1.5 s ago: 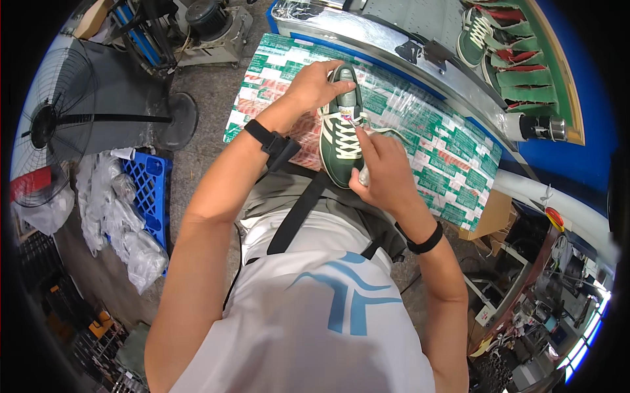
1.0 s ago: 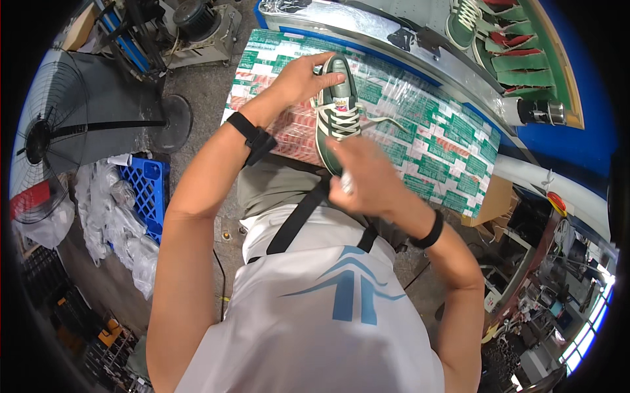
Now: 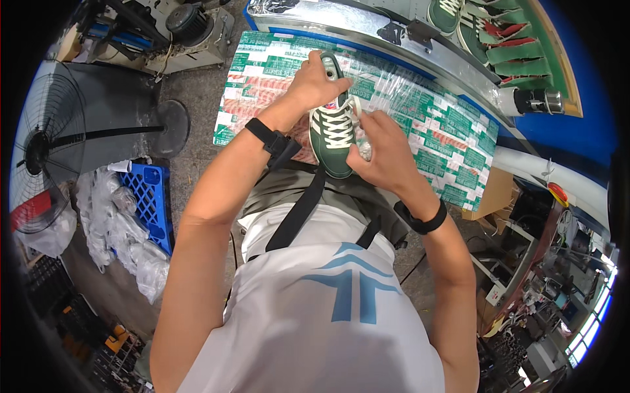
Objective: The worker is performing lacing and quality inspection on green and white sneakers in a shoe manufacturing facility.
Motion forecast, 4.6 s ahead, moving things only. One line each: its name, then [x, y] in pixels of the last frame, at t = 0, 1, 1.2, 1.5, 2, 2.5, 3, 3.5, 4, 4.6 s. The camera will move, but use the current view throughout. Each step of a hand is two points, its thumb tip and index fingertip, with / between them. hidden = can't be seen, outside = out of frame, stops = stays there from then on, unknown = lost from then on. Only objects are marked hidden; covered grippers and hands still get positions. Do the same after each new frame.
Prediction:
green and white sneaker: [333, 120] [329, 123] [331, 122] [330, 124] [331, 124] [329, 116] [305, 118] [262, 87] outside outside
green and white sneaker: [445, 14] [445, 14] [445, 14] [445, 14] [445, 14] [445, 14] [445, 14] [445, 14] [445, 14] outside
white-handled lacing hook tool: [364, 146] [361, 160] [361, 162] [370, 195] [360, 167] [339, 170] [351, 153] [396, 131] [413, 138] [408, 139]
left hand: [347, 81]/[316, 58] [341, 81]/[316, 61] [342, 81]/[315, 59] [342, 82]/[317, 64] [346, 83]/[315, 59] [344, 83]/[315, 62] [310, 72]/[301, 64] [279, 68]/[262, 48] outside outside
right hand: [355, 150]/[357, 112] [352, 157]/[355, 118] [354, 159]/[357, 120] [360, 191]/[362, 149] [351, 165]/[351, 124] [330, 174]/[333, 136] [340, 157]/[345, 126] [387, 129]/[402, 100] [410, 135]/[428, 111] [402, 135]/[421, 109]

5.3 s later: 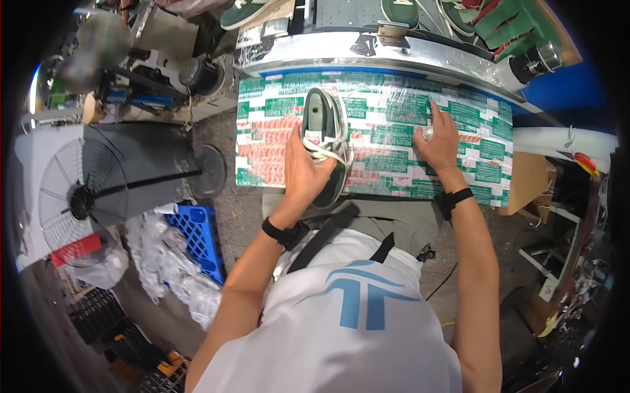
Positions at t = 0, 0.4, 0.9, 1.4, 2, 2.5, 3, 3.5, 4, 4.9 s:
green and white sneaker: [326, 145] [324, 148] [325, 149] [326, 147] [327, 151] [329, 150] [328, 150] [329, 150] [322, 151] [275, 2]
white-handled lacing hook tool: [428, 134] [403, 167] [336, 192] [343, 210] [367, 218] [360, 203] [335, 201] [361, 212] [424, 154] [420, 158]
left hand: [331, 152]/[301, 123] [267, 104]/[276, 102] [333, 112]/[321, 90] [339, 112]/[329, 95] [339, 110]/[325, 98] [340, 109]/[329, 96] [341, 110]/[326, 94] [339, 111]/[323, 93] [325, 153]/[306, 129] [302, 4]/outside
right hand: [421, 128]/[433, 101] [389, 165]/[397, 130] [330, 187]/[322, 149] [329, 221]/[315, 185] [356, 215]/[351, 172] [354, 205]/[348, 165] [333, 196]/[321, 159] [349, 214]/[340, 175] [419, 151]/[430, 120] [417, 152]/[430, 123]

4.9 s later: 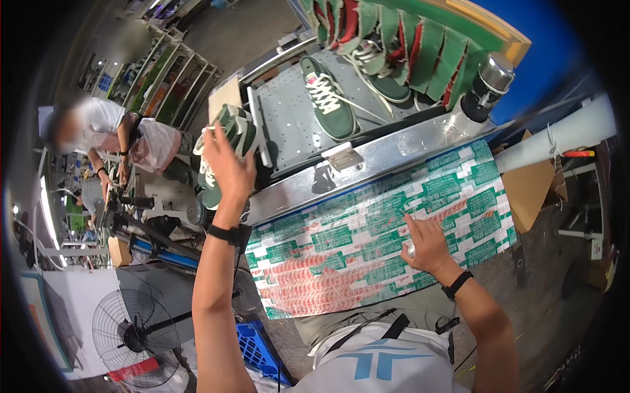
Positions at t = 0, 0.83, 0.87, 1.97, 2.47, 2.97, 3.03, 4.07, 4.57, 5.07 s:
green and white sneaker: [328, 98] [312, 83] [307, 76] [331, 266] [326, 273] [337, 251] [337, 252] [330, 255] stops
white-handled lacing hook tool: [411, 250] [408, 252] [407, 252] [393, 272] [345, 302] [325, 323] [331, 329] [361, 300] [361, 309] [344, 304]
left hand: [250, 153]/[221, 125] [313, 72]/[307, 67] [307, 66]/[300, 62] [319, 271]/[310, 273] [279, 257]/[268, 249] [329, 237]/[316, 205] [328, 237]/[315, 206] [312, 234]/[290, 221] stops
right hand: [408, 243]/[408, 214] [405, 247]/[404, 217] [404, 247]/[404, 218] [382, 275]/[379, 243] [340, 299]/[322, 273] [319, 326]/[304, 304] [327, 329]/[311, 307] [352, 304]/[340, 277] [356, 308]/[341, 281] [339, 302]/[320, 278]

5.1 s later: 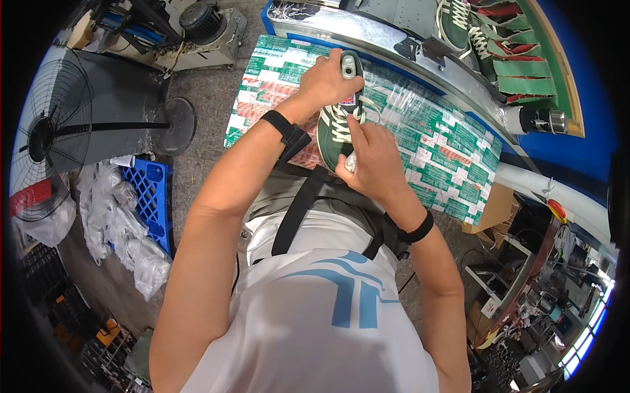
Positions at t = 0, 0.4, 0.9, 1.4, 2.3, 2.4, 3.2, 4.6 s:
green and white sneaker: [341, 115] [337, 114] [313, 113] [303, 81] outside stops
green and white sneaker: [454, 24] [454, 24] [454, 24] [454, 24] [449, 13] [450, 15] [354, 126] [351, 131]
white-handled lacing hook tool: [350, 162] [345, 178] [344, 158] [418, 137] [428, 148] [428, 149] [433, 141] [367, 183]
left hand: [360, 82]/[336, 55] [352, 77]/[332, 56] [299, 76]/[302, 80] [303, 73]/[295, 66] [446, 7]/[431, 6] [443, 5]/[429, 4] [350, 132]/[335, 111] [371, 102]/[351, 74]
right hand: [342, 158]/[350, 118] [335, 177]/[345, 137] [333, 162]/[340, 133] [414, 134]/[434, 113] [423, 145]/[442, 124] [424, 145]/[442, 124] [429, 135]/[448, 116] [352, 185]/[355, 147]

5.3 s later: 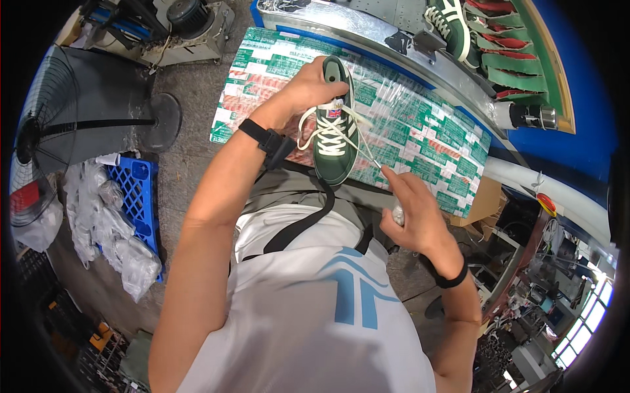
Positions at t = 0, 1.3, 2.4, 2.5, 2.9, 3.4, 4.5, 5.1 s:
green and white sneaker: [335, 123] [336, 116] [295, 68] [303, 16] outside stops
green and white sneaker: [451, 28] [451, 28] [451, 28] [451, 28] [451, 28] outside [339, 121] [346, 122]
white-handled lacing hook tool: [398, 213] [340, 173] [382, 139] [399, 145] [409, 147] [400, 149] [370, 148] [359, 181]
left hand: [346, 87]/[338, 70] [355, 84]/[327, 60] [305, 63]/[295, 51] [315, 17]/[305, 2] outside outside [337, 157]/[321, 118] [360, 118]/[357, 124]
right hand: [384, 208]/[384, 166] [331, 170]/[340, 131] [377, 140]/[393, 113] [395, 141]/[413, 118] [404, 143]/[427, 122] [398, 142]/[419, 122] [359, 145]/[372, 118] [347, 177]/[359, 134]

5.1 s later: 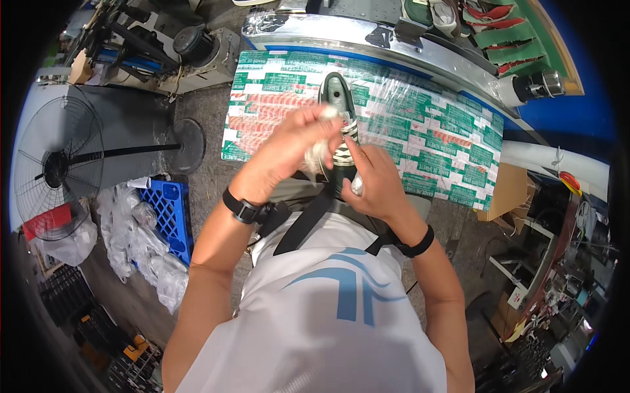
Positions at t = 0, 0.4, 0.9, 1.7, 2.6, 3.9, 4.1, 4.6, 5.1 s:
green and white sneaker: [339, 128] [335, 134] [339, 135] [339, 135] [341, 131] outside outside outside outside
green and white sneaker: [417, 12] [417, 12] [417, 12] [417, 12] [417, 12] [417, 12] [417, 12] outside outside
white-handled lacing hook tool: [357, 184] [355, 181] [361, 192] [387, 212] [347, 187] [410, 147] [408, 147] [411, 152] [411, 154]
left hand: [339, 121]/[341, 128] [339, 93]/[332, 68] [352, 113]/[329, 73] [348, 126]/[334, 71] [356, 123]/[335, 68] outside outside outside [411, 1]/outside
right hand: [347, 181]/[349, 137] [351, 176]/[345, 134] [349, 192]/[344, 151] [376, 209]/[375, 163] [342, 185]/[342, 145] [408, 142]/[423, 114] [405, 143]/[419, 114] [401, 150]/[413, 120] [407, 150]/[421, 121]

